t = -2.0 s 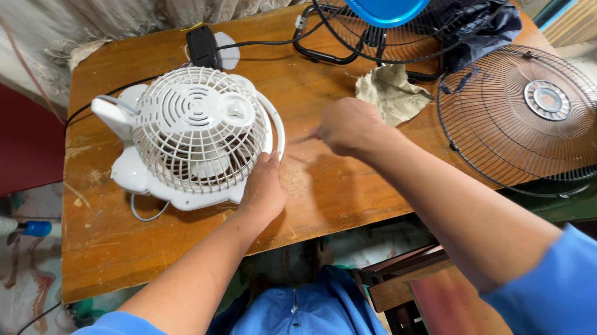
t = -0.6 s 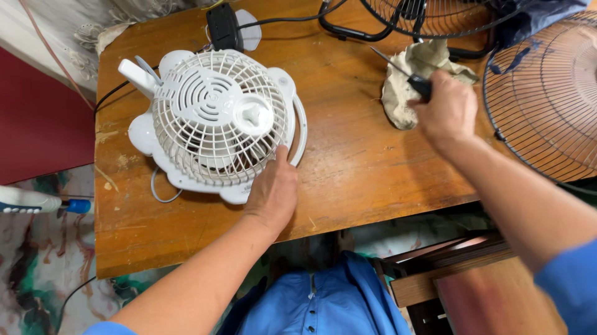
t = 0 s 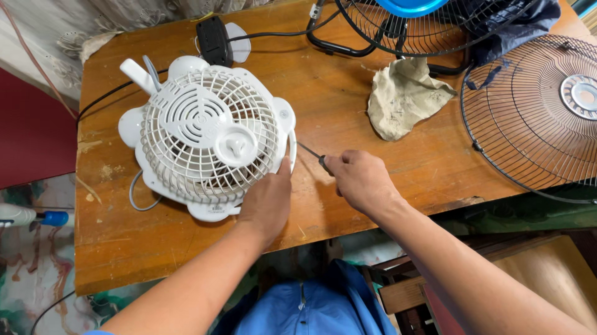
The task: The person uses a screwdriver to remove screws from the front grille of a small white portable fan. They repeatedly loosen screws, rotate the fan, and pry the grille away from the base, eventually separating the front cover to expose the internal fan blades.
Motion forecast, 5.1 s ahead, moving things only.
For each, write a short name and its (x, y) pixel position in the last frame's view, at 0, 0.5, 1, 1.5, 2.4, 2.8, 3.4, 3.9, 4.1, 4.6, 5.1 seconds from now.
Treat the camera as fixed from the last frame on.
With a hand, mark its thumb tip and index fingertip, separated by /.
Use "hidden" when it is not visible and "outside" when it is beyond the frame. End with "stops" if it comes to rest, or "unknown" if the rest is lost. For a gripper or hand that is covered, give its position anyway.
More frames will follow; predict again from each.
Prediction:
small white plastic fan: (207, 140) (208, 136) (208, 138) (209, 140) (215, 134) (215, 135) (217, 133) (214, 133) (216, 131) (212, 134) (218, 130)
black-handled screwdriver: (322, 160) (315, 176) (315, 178) (305, 165) (311, 152) (308, 150) (308, 146) (309, 146) (311, 140) (328, 128) (446, 95)
left hand: (279, 185)/(283, 163) (278, 188)/(286, 157) (272, 189)/(284, 160) (275, 190)/(286, 162) (287, 185)/(287, 169) (278, 188)/(286, 165) (280, 188)/(287, 171) (278, 190)/(287, 167) (278, 192)/(287, 168) (279, 190)/(284, 175) (264, 205)/(271, 195)
right hand: (330, 154)/(336, 174) (322, 173)/(329, 191) (326, 176)/(325, 197) (312, 164)/(312, 159) (293, 156)/(308, 167) (294, 159)/(304, 169) (296, 157)/(306, 166) (294, 157)/(308, 157) (300, 154)/(309, 150) (315, 146)/(328, 134) (428, 101)/(435, 92)

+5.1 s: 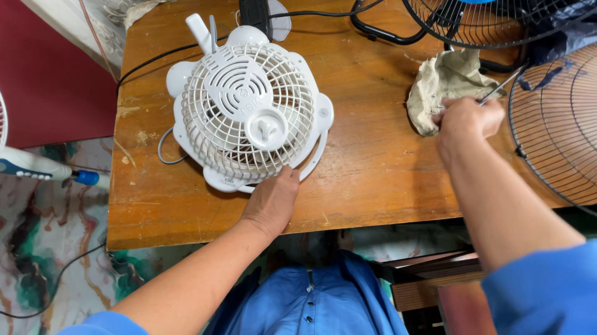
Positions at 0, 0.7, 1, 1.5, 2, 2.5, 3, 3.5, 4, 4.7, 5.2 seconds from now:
small white plastic fan: (248, 111) (246, 107) (245, 111) (248, 121) (249, 129) (241, 138) (250, 141) stops
black-handled screwdriver: (485, 99) (335, 158) (327, 164) (334, 179) (346, 170) (358, 140) (347, 107) (341, 92) (321, 91) (315, 92) (315, 99)
left hand: (284, 191)/(292, 182) (288, 179)/(286, 178) (282, 181)/(281, 180) (285, 200)/(284, 201) (282, 209)/(288, 198) (289, 113)/(254, 68) (298, 129)/(275, 81) (296, 132)/(272, 82) (296, 132)/(272, 84) stops
right hand: (465, 103)/(473, 95) (325, 143)/(320, 145) (319, 147)/(315, 148) (323, 164)/(322, 168) (323, 166)/(323, 168) (344, 149)/(349, 156) (343, 104)/(353, 119) (342, 78)/(346, 97) (324, 81)/(319, 64) (293, 72)/(326, 50) (299, 79)/(309, 36)

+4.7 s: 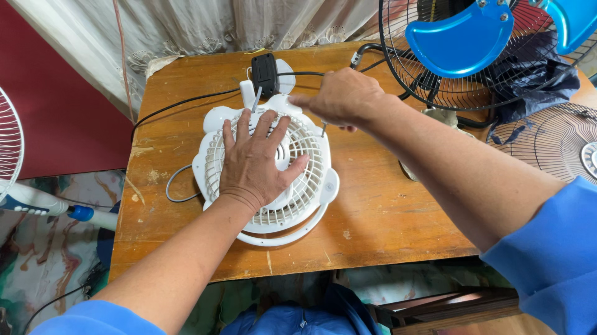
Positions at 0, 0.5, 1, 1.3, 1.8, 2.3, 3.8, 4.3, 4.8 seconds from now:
black-handled screwdriver: (325, 127) (324, 133) (324, 126) (324, 121) (332, 122) (334, 122) (325, 133) (334, 118) (336, 120)
right hand: (306, 109)/(335, 92) (311, 115)/(320, 80) (317, 116)/(320, 95) (325, 103)/(327, 93) (323, 107)/(343, 108) (332, 99)/(346, 98) (318, 121)/(338, 90) (333, 114)/(324, 89) (343, 114)/(323, 88)

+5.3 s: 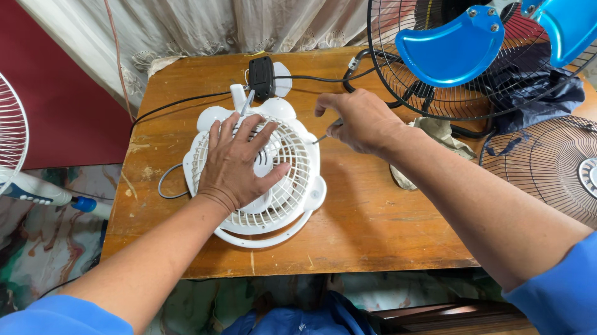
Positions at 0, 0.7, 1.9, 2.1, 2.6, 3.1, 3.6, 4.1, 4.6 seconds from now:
black-handled screwdriver: (330, 133) (331, 133) (323, 122) (323, 130) (321, 125) (323, 128) (324, 127) (329, 130) (324, 138)
right hand: (329, 133)/(322, 110) (330, 120)/(345, 116) (318, 125)/(312, 105) (313, 110)/(327, 93) (327, 119)/(312, 105) (323, 121)/(329, 110) (323, 130)/(333, 115) (336, 130)/(322, 108) (326, 121)/(348, 101)

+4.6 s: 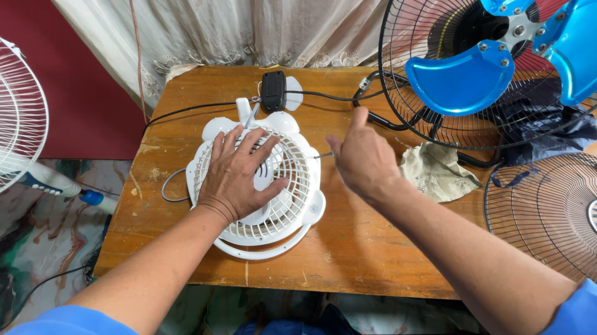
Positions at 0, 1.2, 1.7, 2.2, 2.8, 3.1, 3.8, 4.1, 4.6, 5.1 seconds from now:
black-handled screwdriver: (328, 154) (328, 146) (320, 155) (327, 148) (326, 150) (324, 144) (327, 141) (325, 147) (326, 138) (322, 143)
right hand: (332, 139)/(355, 121) (329, 147)/(332, 128) (322, 134)/(338, 129) (338, 151)/(328, 125) (333, 142)/(330, 136) (314, 147)/(331, 127) (335, 137)/(329, 124) (324, 130)/(337, 129) (330, 130)/(326, 117) (326, 133)/(332, 114)

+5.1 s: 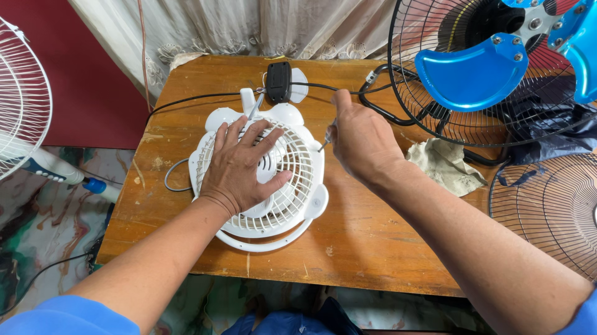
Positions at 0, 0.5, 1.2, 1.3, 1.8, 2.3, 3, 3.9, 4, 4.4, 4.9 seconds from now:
small white plastic fan: (258, 177) (259, 178) (263, 174) (259, 171) (254, 163) (289, 165) (313, 182) (332, 158) (333, 156) (336, 167) (330, 177)
black-handled screwdriver: (328, 138) (335, 139) (338, 182) (330, 183) (327, 194) (359, 213) (406, 236) (434, 200) (437, 195) (410, 249) (403, 258)
left hand: (289, 176)/(280, 131) (289, 177)/(280, 132) (301, 243)/(300, 238) (293, 239)/(294, 231) (276, 229)/(281, 220) (333, 219)/(334, 210) (350, 256)/(343, 244) (343, 211)/(339, 198) (343, 205)/(338, 194) (355, 225)/(350, 213) (351, 238)/(347, 225)
right hand: (333, 128)/(340, 108) (338, 130)/(332, 118) (343, 172)/(325, 187) (336, 171)/(316, 188) (337, 187)/(321, 210) (326, 213)/(325, 213) (374, 226)/(363, 211) (379, 185)/(387, 204) (381, 181)/(389, 199) (418, 249)/(398, 260) (407, 264)/(395, 259)

